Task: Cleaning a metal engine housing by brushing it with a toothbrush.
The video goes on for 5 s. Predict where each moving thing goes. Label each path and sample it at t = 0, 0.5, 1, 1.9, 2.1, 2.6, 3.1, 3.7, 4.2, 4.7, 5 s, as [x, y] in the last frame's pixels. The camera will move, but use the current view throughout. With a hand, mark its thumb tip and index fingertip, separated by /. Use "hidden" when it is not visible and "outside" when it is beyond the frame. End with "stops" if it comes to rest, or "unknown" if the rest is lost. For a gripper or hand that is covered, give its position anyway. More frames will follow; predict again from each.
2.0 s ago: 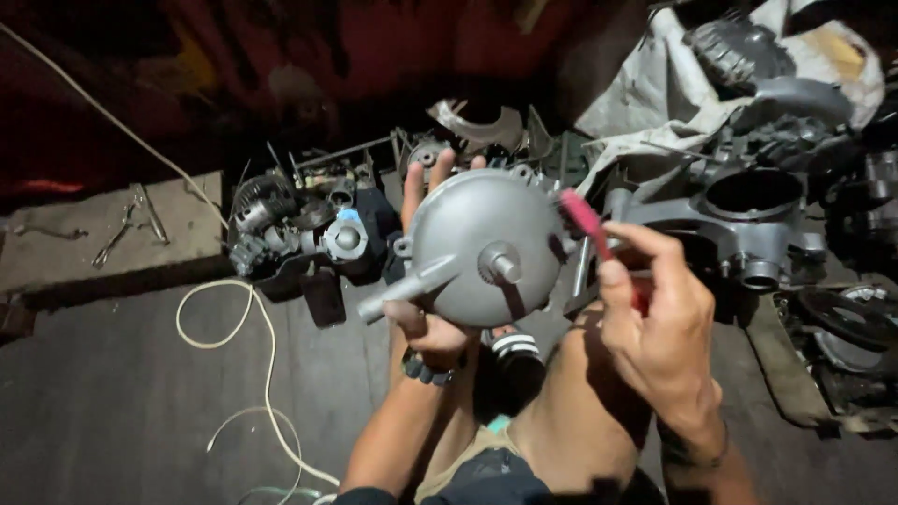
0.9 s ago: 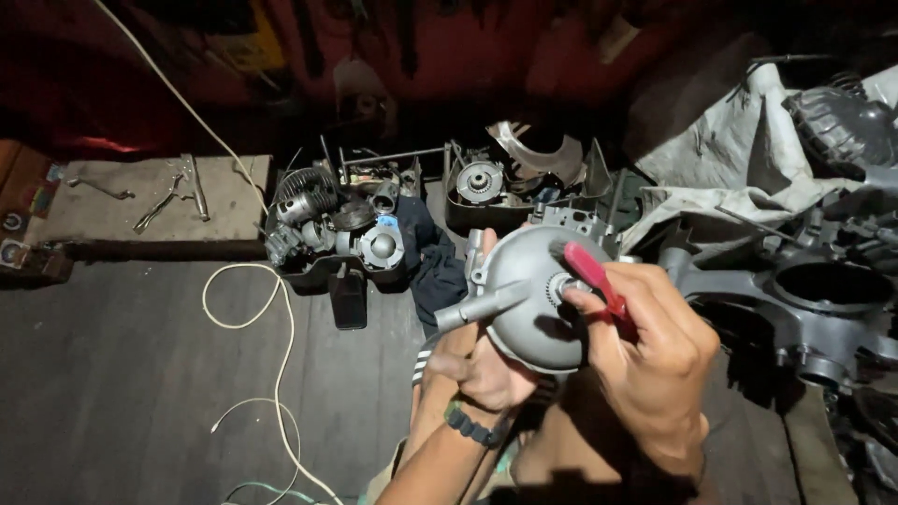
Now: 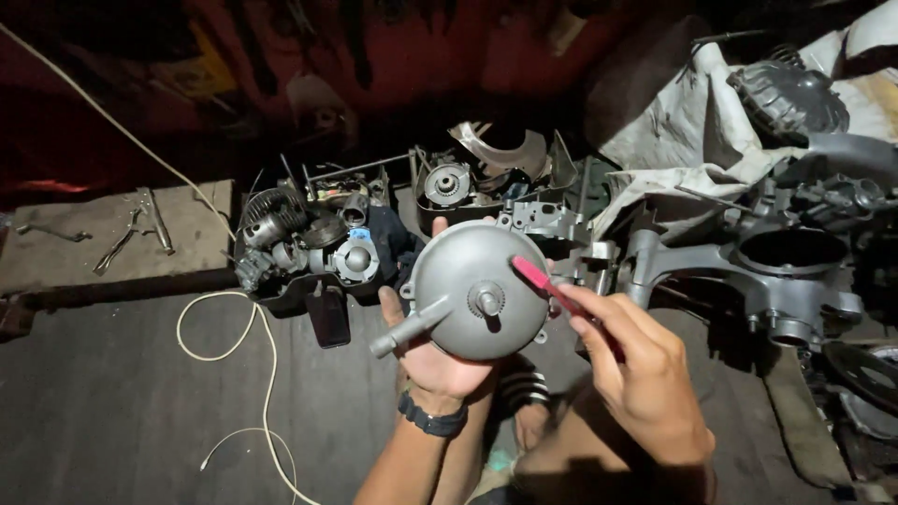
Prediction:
round silver metal engine housing: [477, 290] [500, 311] [513, 324] [522, 326] [523, 305] [532, 300] [538, 302] [551, 326] [560, 332] [565, 329] [567, 335]
pink toothbrush: [568, 303] [593, 319] [583, 359] [598, 338] [580, 339] [587, 332] [588, 327] [628, 274] [627, 276] [629, 284] [630, 302]
left hand: [388, 293]/[442, 225] [408, 305]/[474, 240] [425, 314]/[496, 255] [437, 328]/[511, 264] [467, 328]/[530, 237] [514, 346]/[544, 243] [496, 329]/[549, 247] [517, 345]/[565, 274] [539, 343]/[582, 272] [551, 355]/[587, 275] [552, 373]/[587, 286]
right hand: [574, 330]/[563, 289] [604, 346]/[589, 307] [584, 383]/[571, 348] [605, 354]/[594, 333] [599, 361]/[579, 325] [612, 361]/[584, 321] [614, 335]/[583, 318] [591, 273]/[625, 286] [593, 262]/[620, 286] [598, 264]/[619, 280] [598, 280]/[615, 295]

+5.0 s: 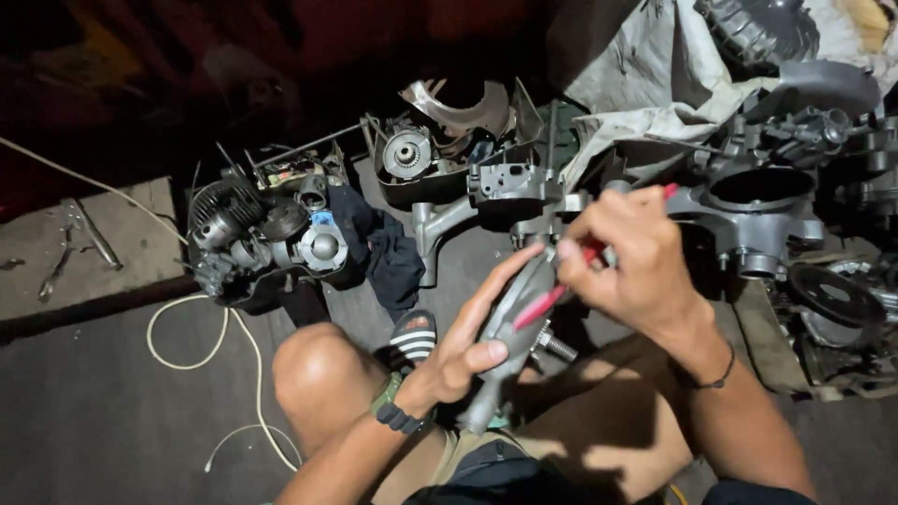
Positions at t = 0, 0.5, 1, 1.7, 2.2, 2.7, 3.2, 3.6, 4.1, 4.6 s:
round silver metal engine housing: [522, 311] [523, 310] [520, 305] [508, 303] [504, 303] [491, 304] stops
pink toothbrush: [589, 258] [592, 277] [598, 277] [580, 300] [577, 289] [563, 288] [556, 288] [587, 246] [570, 269] [559, 283]
left hand: [507, 360]/[541, 249] [509, 354]/[540, 242] [505, 351]/[537, 240] [481, 350]/[518, 246] [474, 345]/[514, 242] [457, 327]/[505, 239] [442, 333]/[500, 238] [433, 324]/[492, 232] [443, 332]/[490, 237] [446, 332]/[497, 243]
right hand: [553, 240]/[574, 251] [553, 259]/[591, 281] [567, 257]/[605, 276] [560, 273]/[589, 297] [556, 272]/[584, 289] [544, 266]/[569, 288] [522, 270]/[559, 292] [559, 225]/[586, 246] [553, 243]/[577, 269] [535, 260]/[558, 281]

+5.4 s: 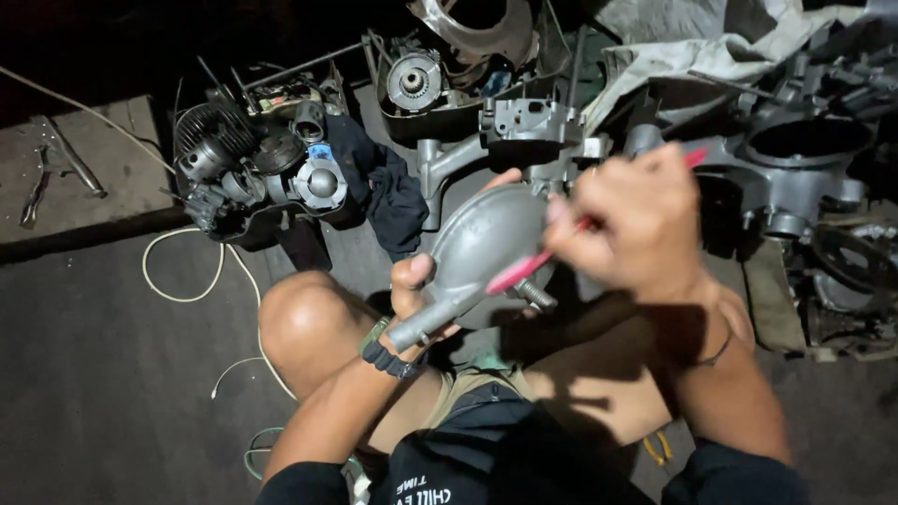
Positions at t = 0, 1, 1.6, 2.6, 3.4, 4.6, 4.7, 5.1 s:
round silver metal engine housing: [492, 251] [491, 259] [502, 248] [441, 224] [434, 214] [415, 228] [410, 229] [420, 208]
pink toothbrush: [584, 226] [565, 247] [573, 227] [520, 279] [512, 285] [518, 307] [511, 309] [510, 290]
left hand: [420, 267]/[482, 246] [431, 254]/[501, 209] [442, 253]/[497, 228] [370, 265]/[424, 190] [387, 273]/[431, 242] [408, 318]/[387, 156] [395, 312]/[376, 160] [384, 279]/[411, 243]
right hand: [560, 199]/[586, 227] [534, 216]/[571, 246] [541, 192]/[573, 222] [502, 294]/[513, 293] [508, 299]/[495, 280] [582, 325]/[527, 353] [564, 340]/[564, 376] [523, 293]/[508, 316]

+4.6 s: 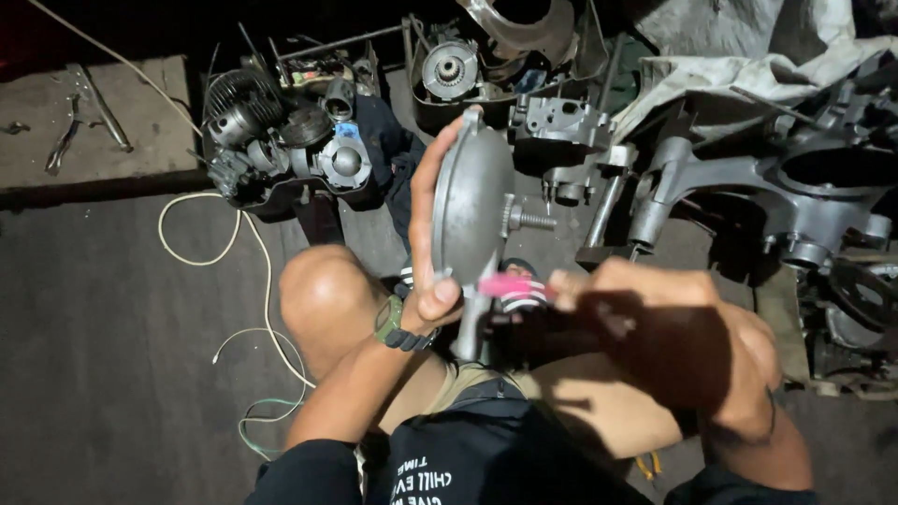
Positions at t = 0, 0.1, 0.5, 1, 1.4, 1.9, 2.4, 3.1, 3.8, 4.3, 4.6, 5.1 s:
round silver metal engine housing: [473, 205] [464, 207] [464, 195] [471, 210] [466, 206] [463, 201] stops
pink toothbrush: [568, 293] [556, 298] [552, 281] [539, 297] [532, 298] [539, 265] [542, 239] [533, 292] [524, 288] [532, 282] [518, 310] [525, 293]
left hand: [456, 291]/[453, 132] [443, 284]/[437, 137] [419, 259]/[450, 228] [428, 267]/[440, 134] [402, 253]/[452, 205] [407, 238]/[425, 159] [403, 225]/[439, 161] [407, 243]/[422, 145] [403, 229]/[452, 189] [406, 235]/[441, 178] [409, 239]/[417, 158] [410, 239]/[419, 125]
right hand: [636, 316]/[570, 341] [608, 333]/[602, 369] [567, 285]/[546, 307] [532, 330]/[524, 331] [516, 327]/[510, 324] [530, 282]/[543, 298] [537, 255]/[542, 241] [528, 296]/[520, 291] [520, 294]/[516, 294] [528, 295]/[519, 287] [515, 326]/[514, 316] [522, 306]/[516, 302]

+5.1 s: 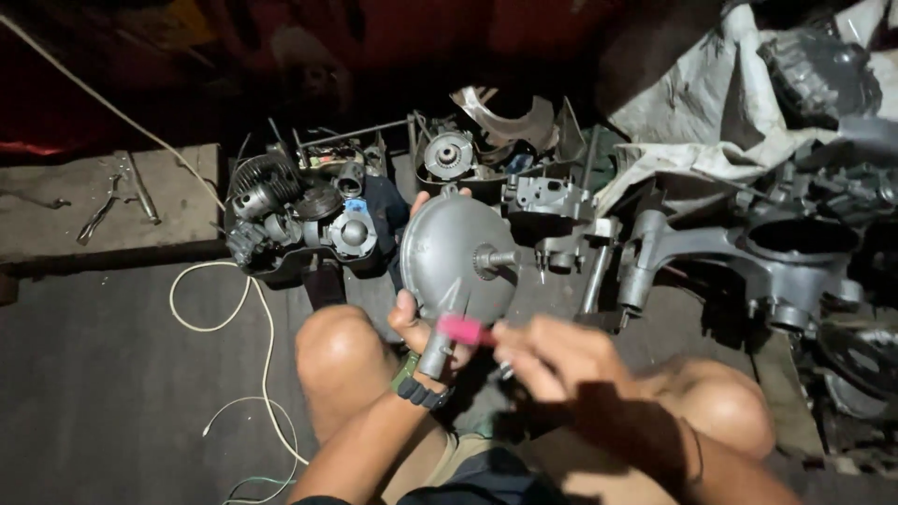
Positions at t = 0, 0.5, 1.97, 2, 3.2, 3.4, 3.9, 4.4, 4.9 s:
round silver metal engine housing: [457, 264] [461, 264] [474, 247] [478, 250] [469, 255] [473, 254] [471, 256] [466, 252] [460, 252]
pink toothbrush: [512, 344] [514, 351] [534, 305] [524, 326] [515, 335] [504, 351] [511, 344] [522, 324] [524, 313]
left hand: [413, 300]/[422, 208] [411, 303]/[428, 235] [413, 289]/[455, 237] [415, 289]/[451, 228] [398, 289]/[451, 245] [405, 288]/[453, 254] [402, 293]/[459, 259] [402, 290]/[437, 243] [400, 290]/[424, 220]
right hand: [509, 354]/[505, 353] [510, 360]/[506, 355] [524, 325]/[519, 319] [520, 335]/[516, 329] [511, 346]/[503, 336] [499, 365]/[496, 346] [502, 351]/[505, 347] [512, 333]/[511, 328] [515, 325]/[516, 313]

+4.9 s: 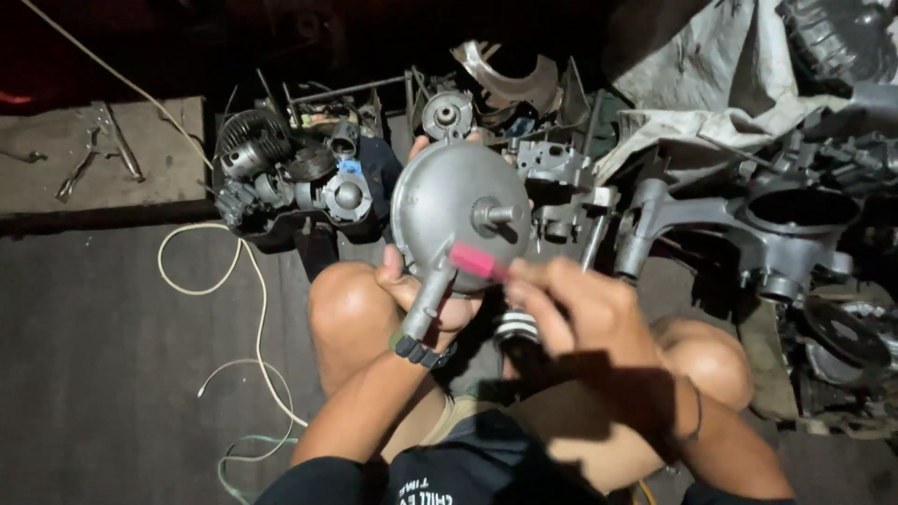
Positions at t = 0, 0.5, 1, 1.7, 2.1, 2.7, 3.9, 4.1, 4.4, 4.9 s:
round silver metal engine housing: [460, 216] [460, 214] [476, 217] [527, 254] [532, 262] [552, 295] [564, 325] [566, 335] [572, 352] [568, 349]
pink toothbrush: [528, 282] [534, 269] [577, 257] [550, 257] [608, 225] [602, 262] [582, 268] [597, 244] [580, 240] [578, 252]
left hand: [396, 254]/[422, 181] [360, 215]/[438, 197] [404, 213]/[457, 150] [468, 203]/[532, 190] [475, 209]/[543, 193] [514, 235]/[584, 237] [532, 260]/[578, 286] [537, 267]/[581, 304] [546, 290]/[572, 325] [544, 277]/[582, 314]
right hand: [518, 295]/[519, 282] [524, 273]/[523, 268] [588, 266]/[584, 249] [550, 252]/[560, 242] [601, 223]/[635, 212] [590, 262]/[620, 246] [570, 281]/[603, 239] [586, 249]/[612, 220] [575, 232]/[588, 236] [569, 251]/[590, 241]

